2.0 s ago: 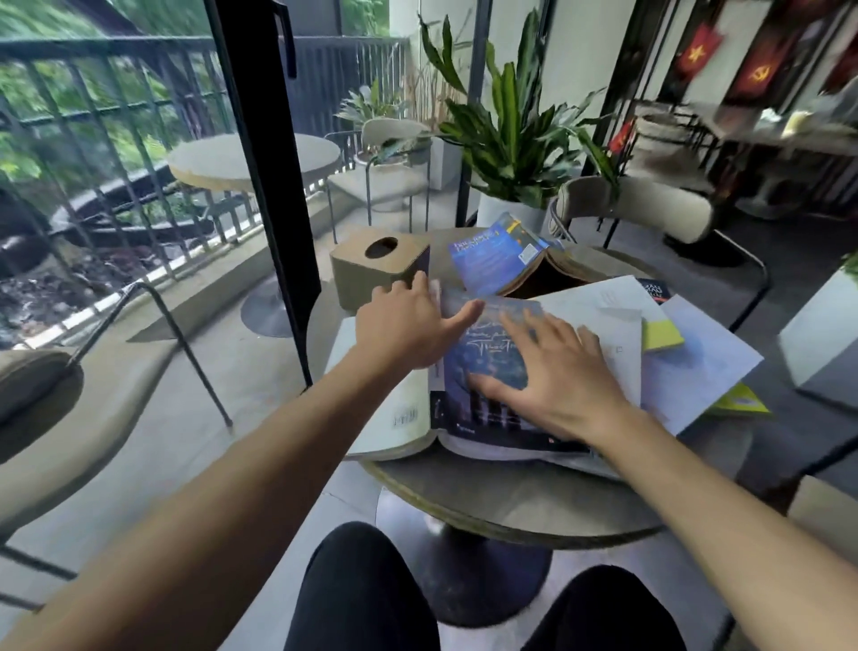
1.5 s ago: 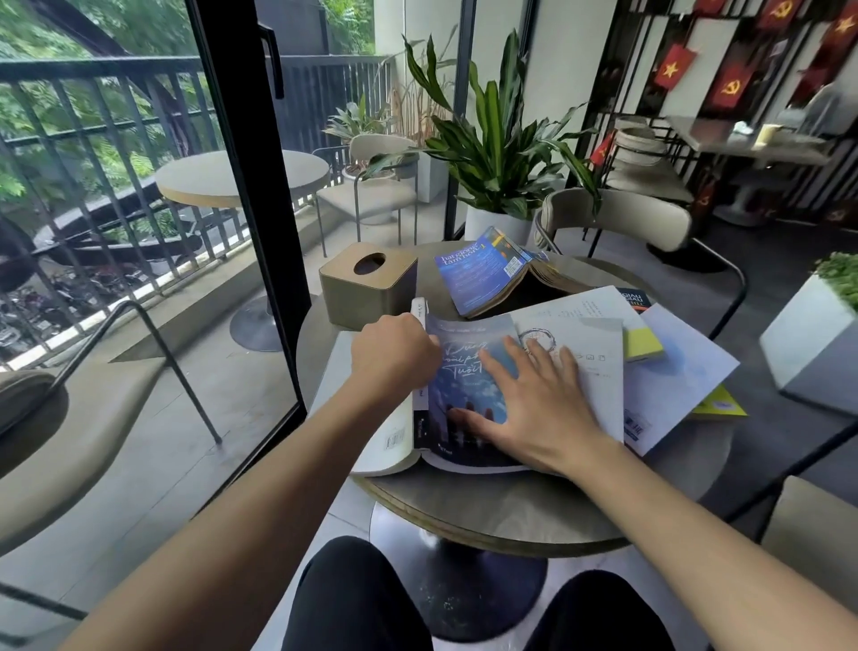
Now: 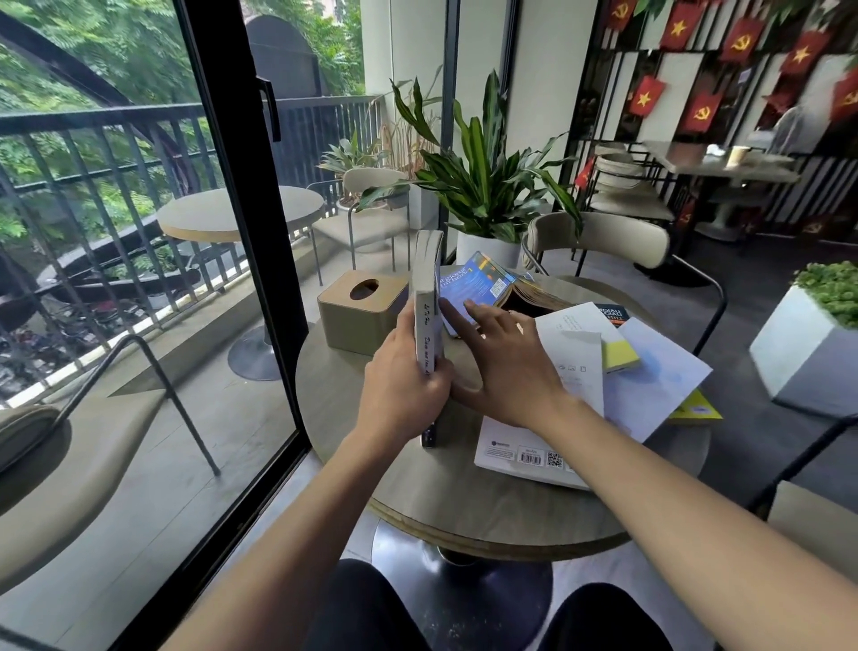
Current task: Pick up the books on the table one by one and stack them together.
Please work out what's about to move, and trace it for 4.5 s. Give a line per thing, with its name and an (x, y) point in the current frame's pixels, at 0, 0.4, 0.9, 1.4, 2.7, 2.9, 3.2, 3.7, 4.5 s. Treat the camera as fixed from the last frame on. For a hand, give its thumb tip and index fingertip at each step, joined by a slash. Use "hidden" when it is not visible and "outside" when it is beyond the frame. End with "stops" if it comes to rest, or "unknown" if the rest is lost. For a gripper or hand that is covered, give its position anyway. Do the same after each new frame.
dark blue book with pale grey spine: (426, 329) (447, 326) (452, 323) (452, 324) (473, 321) (468, 318) (457, 322) stops
white paperback book: (550, 403) (550, 403) (547, 406) (543, 373) (504, 319) (494, 316) (482, 320) (476, 325) (479, 326)
white and yellow book: (583, 336) (583, 336) (583, 336) (583, 336) (583, 336) (583, 336) (583, 336) (583, 336) (534, 345)
left hand: (441, 353)/(426, 297) (455, 349)/(444, 305) (460, 349)/(448, 309) (459, 349)/(450, 312) (516, 399)/(464, 302) (499, 395)/(465, 313) (480, 396)/(457, 333) (482, 399)/(454, 330) (479, 395)/(450, 329)
right hand: (443, 374)/(449, 299) (490, 365)/(533, 300) (525, 372)/(592, 339) (570, 309)/(586, 310) (454, 334)/(492, 252) (447, 340)/(489, 249) (451, 334)/(476, 268) (519, 324)/(552, 293) (557, 322)/(592, 323)

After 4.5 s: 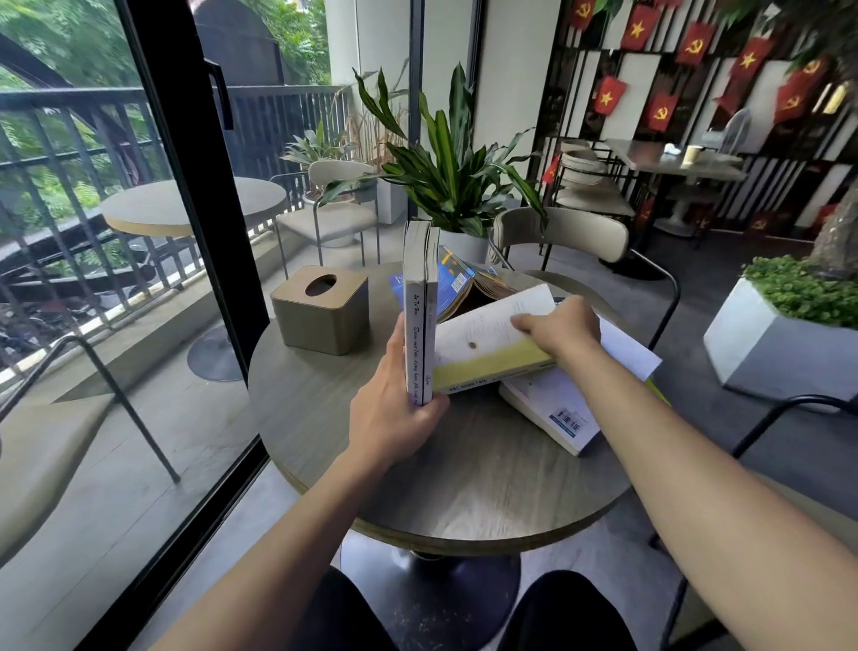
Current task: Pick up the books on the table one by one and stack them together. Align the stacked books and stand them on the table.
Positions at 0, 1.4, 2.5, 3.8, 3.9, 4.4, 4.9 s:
dark blue book with pale grey spine: (416, 322) (412, 318) (398, 309) (397, 306) (398, 306) stops
white paperback book: (430, 322) (429, 324) (410, 313) (412, 311) stops
white and yellow book: (493, 340) (438, 337) (404, 308) (414, 324) (414, 324) (420, 326) (425, 328)
bright blue book: (460, 282) (460, 282) (460, 282) (455, 296) (457, 299) (462, 263) (470, 299)
left hand: (438, 392)/(408, 325) (483, 403)/(416, 320) (430, 360)/(402, 310) (434, 364)/(399, 318) (435, 365)/(400, 319) (439, 363)/(399, 315) (451, 350)/(404, 309)
right hand: (516, 317)/(550, 316) (421, 253)/(423, 284) (419, 267)/(403, 232) (470, 298)/(483, 274) (488, 289)/(486, 281) (489, 309)/(502, 297) (458, 379)/(470, 340)

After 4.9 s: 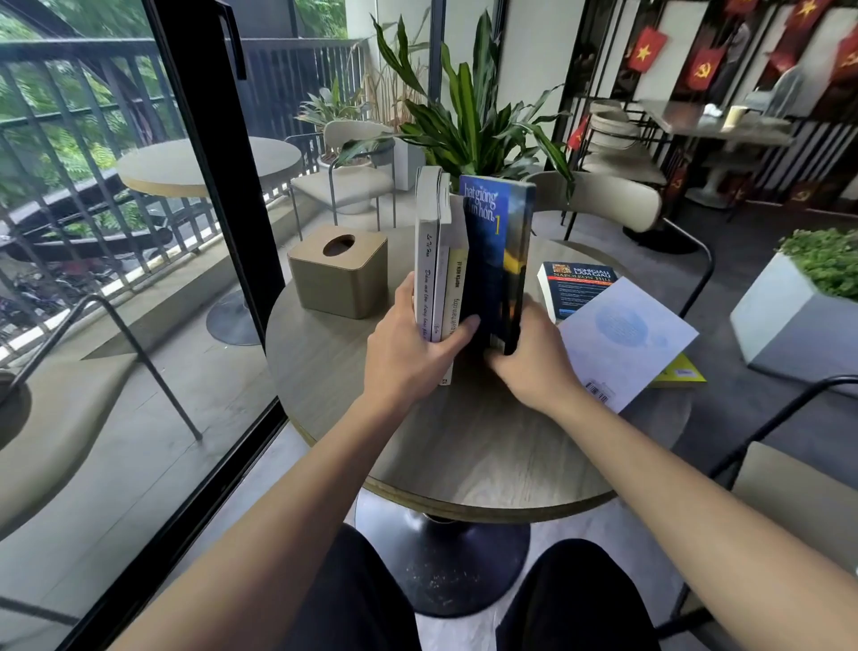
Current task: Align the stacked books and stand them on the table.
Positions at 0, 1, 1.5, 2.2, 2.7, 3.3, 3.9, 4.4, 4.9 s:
bright blue book: (496, 262) (480, 273) stops
pale lavender book: (617, 346) (617, 346) (617, 346) (617, 346) (617, 346) (612, 345) (608, 347) (607, 342) (573, 291)
left hand: (476, 315)/(426, 271) (492, 347)/(429, 260) (490, 330)/(436, 258) (489, 288)/(448, 267) (491, 286)/(441, 265) stops
right hand: (481, 346)/(494, 305) (428, 386)/(457, 278) (411, 377)/(460, 269) (417, 382)/(453, 296) (508, 353)/(525, 310) (575, 351)/(642, 324) (567, 359)/(676, 352) (622, 335)/(656, 348) (575, 303)/(605, 297)

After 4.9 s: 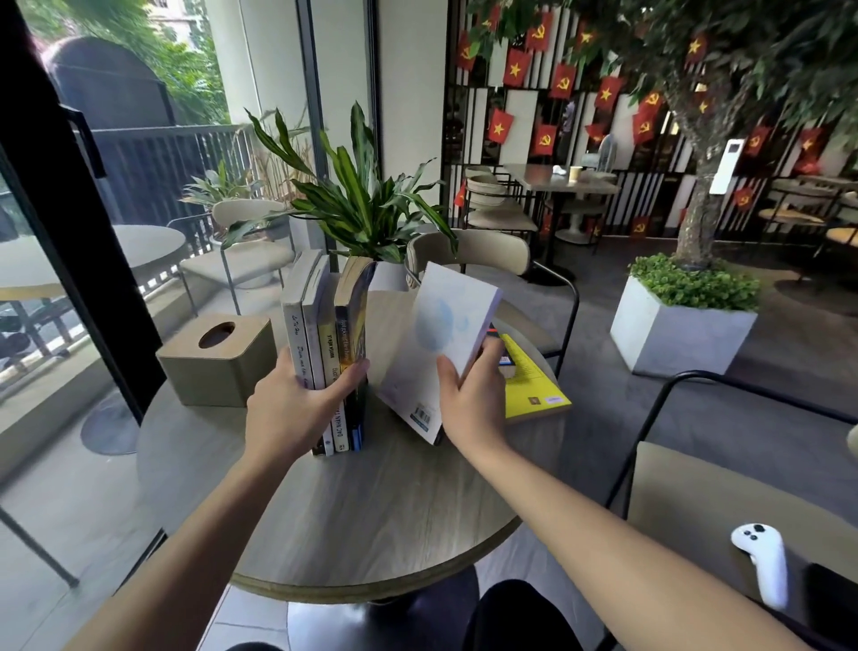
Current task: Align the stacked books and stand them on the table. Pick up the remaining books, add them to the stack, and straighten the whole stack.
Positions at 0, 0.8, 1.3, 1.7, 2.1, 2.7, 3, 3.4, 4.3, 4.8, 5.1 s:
pale lavender book: (437, 349) (373, 346) (366, 344) stops
thick dark book with orange stripe: (500, 352) (500, 352) (500, 352) (500, 352) (500, 352) (448, 346) (441, 339) (408, 334) (346, 368) (321, 366) (328, 361)
left hand: (365, 362)/(317, 346) (379, 389)/(317, 329) (377, 390)/(312, 328) (380, 373)/(306, 329) (374, 373)/(306, 336) (372, 374)/(306, 336) (375, 374)/(308, 333) (374, 372)/(306, 333) (379, 390)/(316, 337) stops
right hand: (446, 358)/(468, 349) (328, 451)/(351, 350) (319, 448)/(343, 352) (314, 454)/(344, 356) (391, 426)/(381, 354) (448, 360)/(508, 351) (464, 343)/(482, 349) (438, 371)/(450, 368) (359, 440)/(386, 368) (325, 447)/(357, 343) (331, 434)/(363, 343)

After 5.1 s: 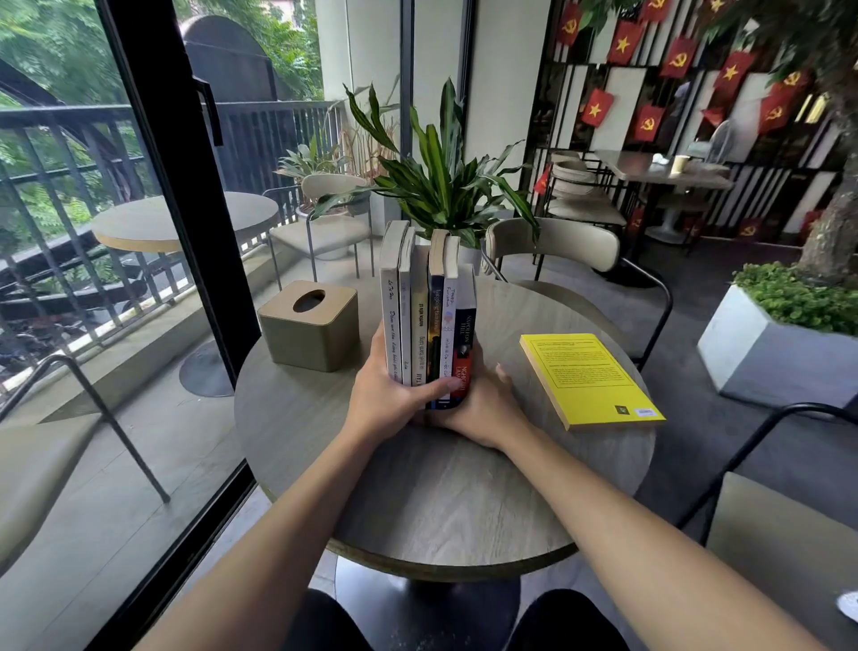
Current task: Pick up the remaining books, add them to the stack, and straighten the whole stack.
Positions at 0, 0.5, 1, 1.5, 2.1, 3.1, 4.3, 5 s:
yellow book: (590, 380) (590, 380) (590, 380) (590, 380) (590, 380) (504, 311) (483, 319) (482, 317)
right hand: (409, 411)/(447, 325) (416, 415)/(442, 342) (419, 428)/(448, 348) (521, 374)/(560, 334) (547, 399)/(638, 370) (507, 340)/(528, 318) (421, 420)/(448, 343) (438, 403)/(450, 356)

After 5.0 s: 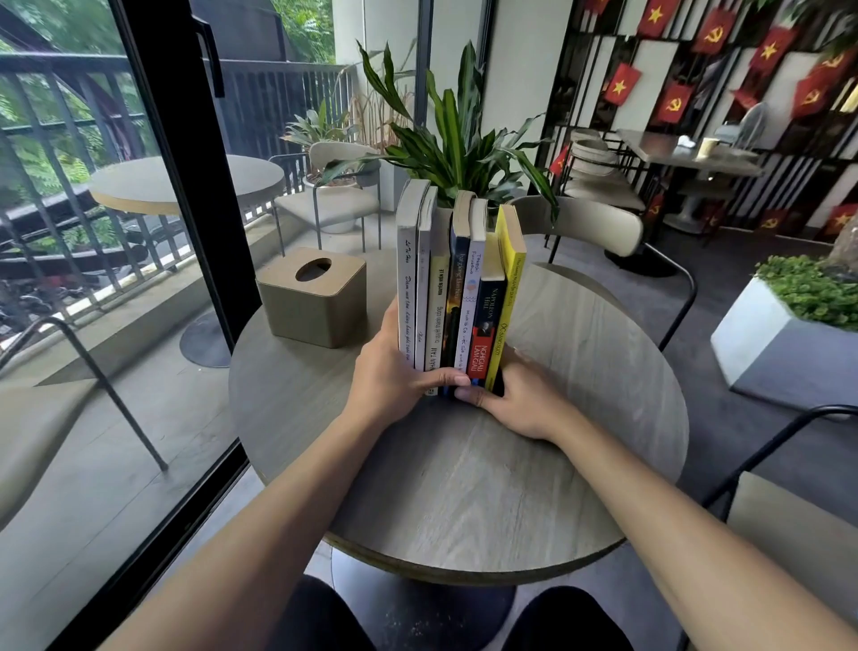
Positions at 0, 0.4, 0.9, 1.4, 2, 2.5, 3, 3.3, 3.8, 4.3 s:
tan tissue box: (314, 295) (314, 295) (314, 295) (314, 295) (324, 301) (340, 311) stops
left hand: (476, 373)/(415, 295) (460, 375)/(419, 306) (469, 384)/(419, 301) (435, 366)/(410, 249) (440, 367)/(413, 271) (448, 364)/(418, 285) (454, 362)/(412, 291) (452, 361)/(410, 291) (445, 370)/(409, 287) (450, 371)/(408, 288)
right hand: (451, 388)/(465, 337) (445, 393)/(467, 334) (425, 392)/(462, 326) (419, 383)/(460, 316) (420, 382)/(463, 315) (427, 386)/(466, 312) (429, 385)/(463, 315) (447, 381)/(471, 316) (436, 389)/(470, 318) (436, 387)/(473, 315)

